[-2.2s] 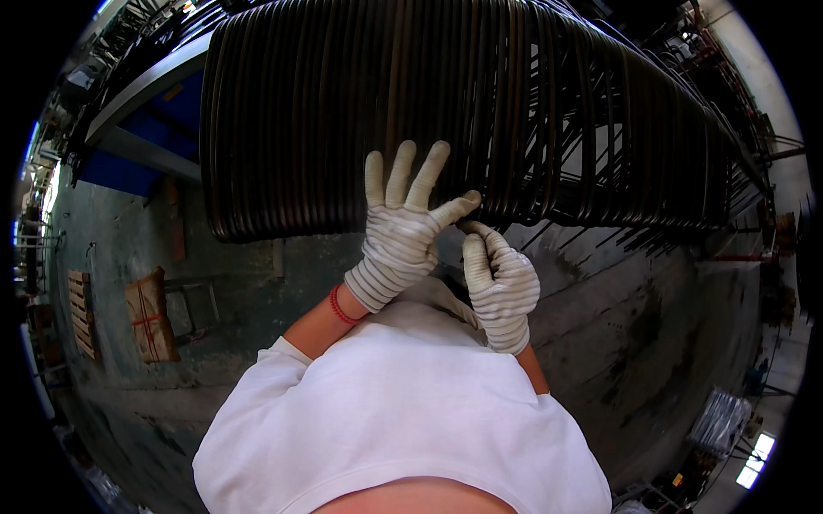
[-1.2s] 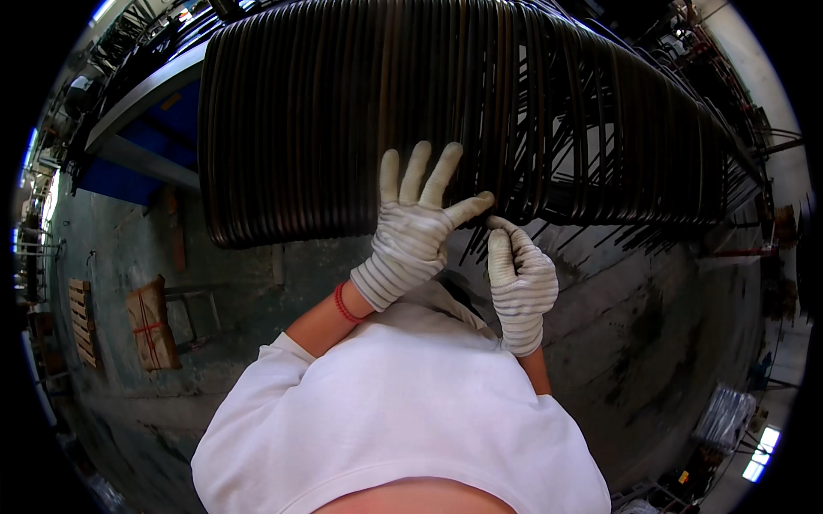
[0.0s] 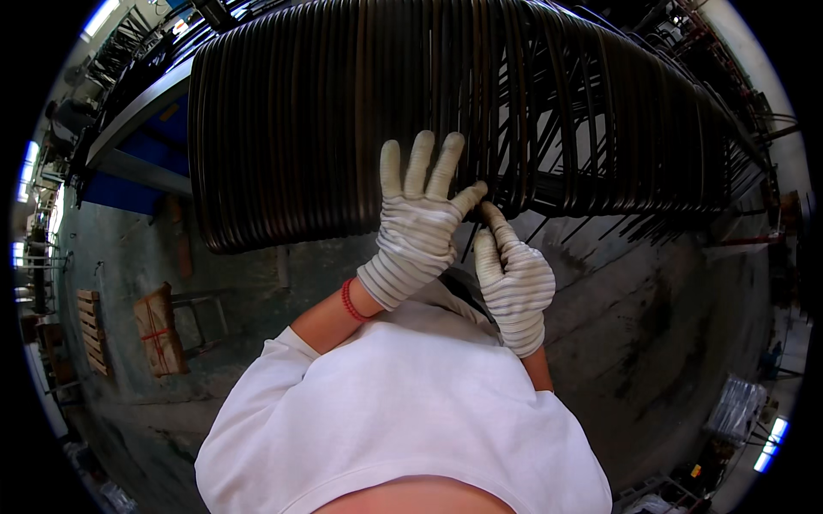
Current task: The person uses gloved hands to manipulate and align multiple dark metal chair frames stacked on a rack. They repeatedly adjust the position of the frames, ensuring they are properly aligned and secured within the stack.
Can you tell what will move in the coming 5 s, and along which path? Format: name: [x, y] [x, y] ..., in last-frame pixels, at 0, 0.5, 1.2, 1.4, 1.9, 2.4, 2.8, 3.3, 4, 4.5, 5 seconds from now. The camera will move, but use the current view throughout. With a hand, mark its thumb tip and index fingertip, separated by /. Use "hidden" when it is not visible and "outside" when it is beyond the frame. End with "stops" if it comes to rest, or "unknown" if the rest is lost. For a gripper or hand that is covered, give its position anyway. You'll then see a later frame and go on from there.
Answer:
dark metal chair frame: hidden hidden hidden hidden [556, 107] [560, 112] [561, 121] [579, 116] [576, 113] [561, 116] [560, 112]
left hand: [446, 216]/[476, 188] [476, 221]/[510, 193] [469, 222]/[486, 191] [470, 223]/[488, 192] [512, 206]/[528, 183] [503, 212]/[526, 185] [504, 215]/[542, 178] [529, 205]/[566, 178] [522, 207]/[548, 180] [533, 206]/[561, 179] [557, 204]/[591, 188]
right hand: [482, 232]/[489, 203] [479, 246]/[484, 226] [491, 240]/[510, 190] [487, 234]/[503, 187] [493, 240]/[503, 222] [536, 229]/[551, 194] [543, 235]/[573, 200] [514, 255]/[523, 231] [575, 225]/[582, 188] [562, 219]/[559, 197] [547, 228]/[544, 213]

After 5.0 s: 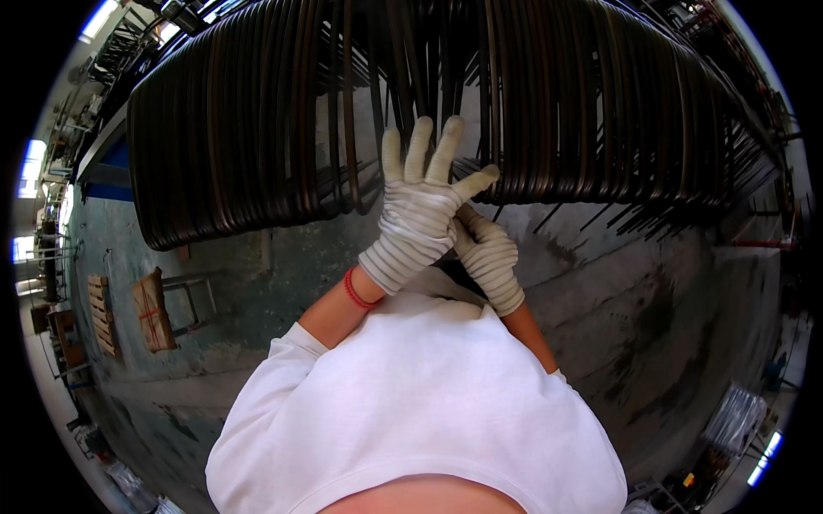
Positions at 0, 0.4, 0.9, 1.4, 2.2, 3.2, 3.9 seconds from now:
left hand: [445, 194]/[489, 172] [441, 196]/[482, 168] [457, 199]/[502, 170] [468, 203]/[497, 178] [469, 199]/[518, 179] [482, 202]/[531, 178] [491, 201]/[523, 173]
right hand: [451, 220]/[453, 203] [484, 224]/[494, 187] [465, 219]/[487, 188] [470, 221]/[482, 205] [483, 217]/[502, 190] [503, 216]/[518, 190] [528, 209]/[538, 180]

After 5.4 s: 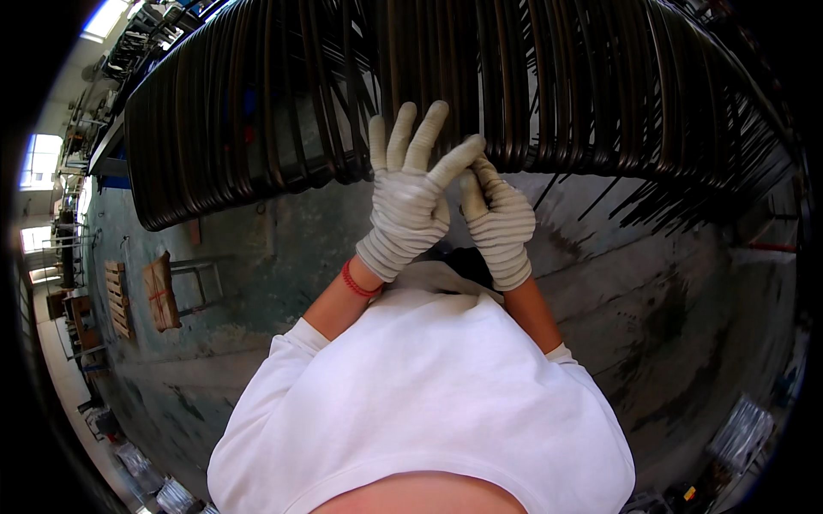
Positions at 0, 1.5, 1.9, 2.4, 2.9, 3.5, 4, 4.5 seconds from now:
left hand: [436, 175]/[478, 148] [485, 181]/[517, 148] [469, 172]/[497, 146] [469, 173]/[495, 146] [488, 168]/[523, 136] [479, 170]/[519, 132] [515, 164]/[541, 130] [521, 159]/[536, 134]
right hand: [466, 172]/[473, 149] [470, 199]/[492, 168] [504, 194]/[505, 164] [500, 192]/[512, 145] [498, 191]/[503, 158] [528, 181]/[541, 135] [505, 191]/[514, 165] [547, 182]/[551, 156]

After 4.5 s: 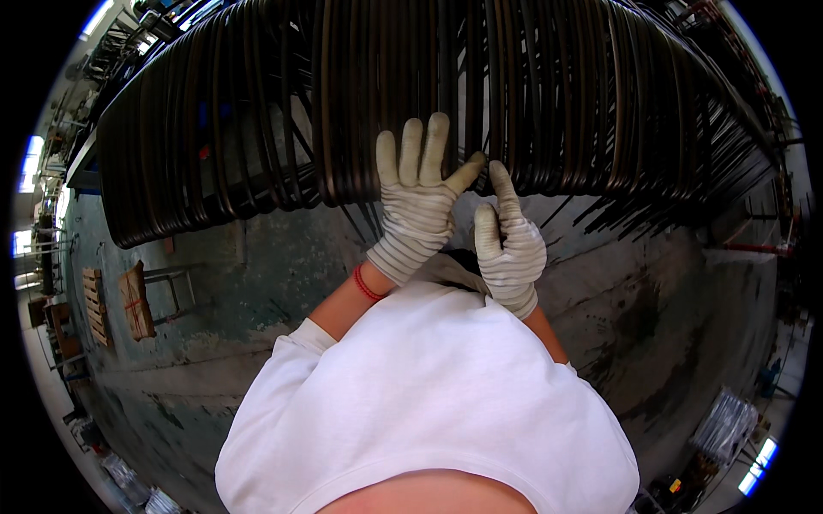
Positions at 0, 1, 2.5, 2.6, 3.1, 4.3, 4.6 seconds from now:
left hand: [459, 182]/[474, 156] [459, 184]/[494, 163] [475, 188]/[510, 161] [473, 188]/[511, 161] [496, 184]/[535, 155] [519, 186]/[540, 165] [514, 182]/[538, 164]
right hand: [483, 205]/[489, 179] [498, 206]/[507, 176] [512, 204]/[526, 173] [512, 204]/[526, 173] [511, 204]/[519, 173] [537, 205]/[540, 187] [543, 201]/[560, 169]

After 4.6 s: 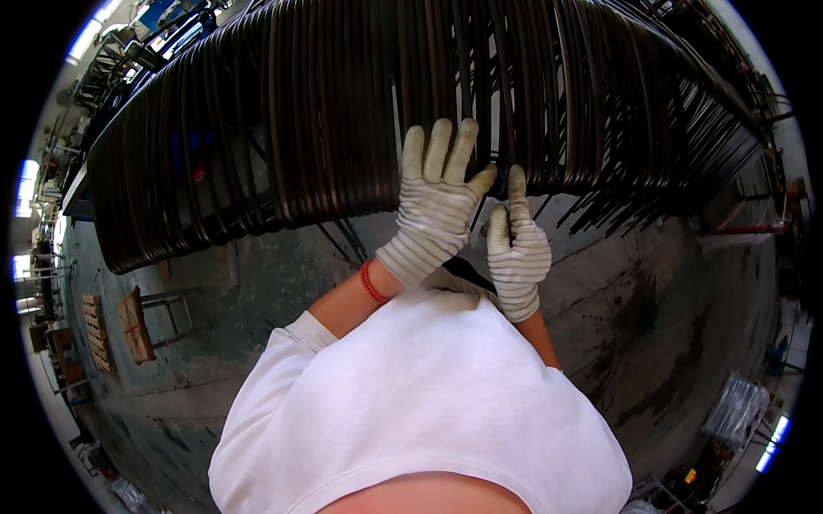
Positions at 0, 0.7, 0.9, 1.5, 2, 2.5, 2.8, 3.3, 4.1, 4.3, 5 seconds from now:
left hand: [469, 190]/[492, 170] [489, 191]/[519, 160] [487, 188]/[515, 156] [488, 188]/[506, 157] [494, 189]/[510, 156] [496, 189]/[531, 161] [508, 188]/[526, 168] [509, 194]/[534, 168] [510, 187]/[522, 163] [521, 190]/[526, 165] [521, 191]/[534, 155]
right hand: [501, 207]/[515, 172] [487, 203]/[493, 175] [478, 208]/[487, 180] [496, 209]/[495, 187] [502, 209]/[515, 172] [495, 210]/[511, 180] [513, 209]/[520, 192] [515, 203]/[531, 175] [543, 206]/[544, 179] [543, 211]/[546, 175] [521, 219]/[541, 170]

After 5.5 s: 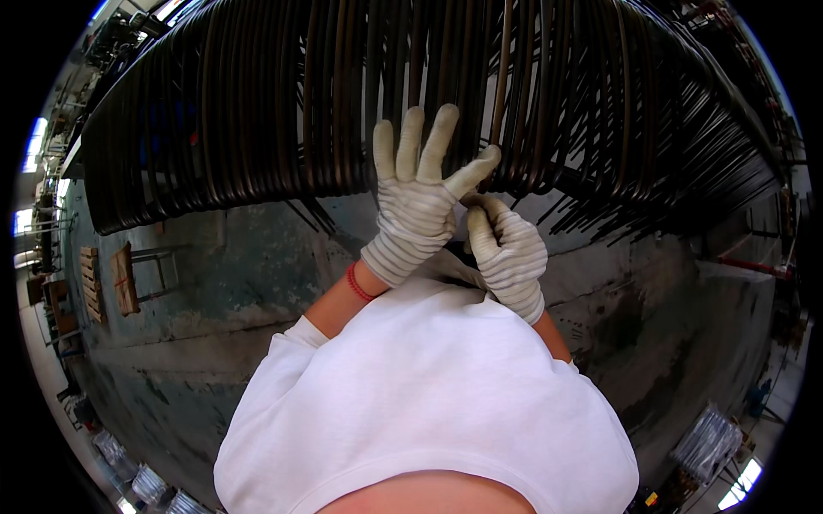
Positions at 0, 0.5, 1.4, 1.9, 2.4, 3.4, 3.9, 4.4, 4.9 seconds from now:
copper-tinted metal chair frame: [503, 77] [501, 81] [496, 81] [493, 84] [495, 79] [494, 74] [484, 68] [485, 69] [474, 65]
left hand: [446, 178]/[492, 153] [454, 183]/[486, 154] [484, 188]/[507, 160] [488, 191]/[505, 157] [497, 190]/[533, 162] [502, 190]/[540, 162] [521, 180]/[534, 157] [506, 185]/[538, 165] [547, 185]/[568, 161]
right hand: [473, 214]/[469, 204] [487, 211]/[503, 171] [493, 209]/[496, 184] [485, 216]/[518, 174] [486, 214]/[505, 180] [508, 207]/[522, 175] [537, 215]/[538, 194] [532, 206]/[545, 165] [523, 215]/[532, 184]

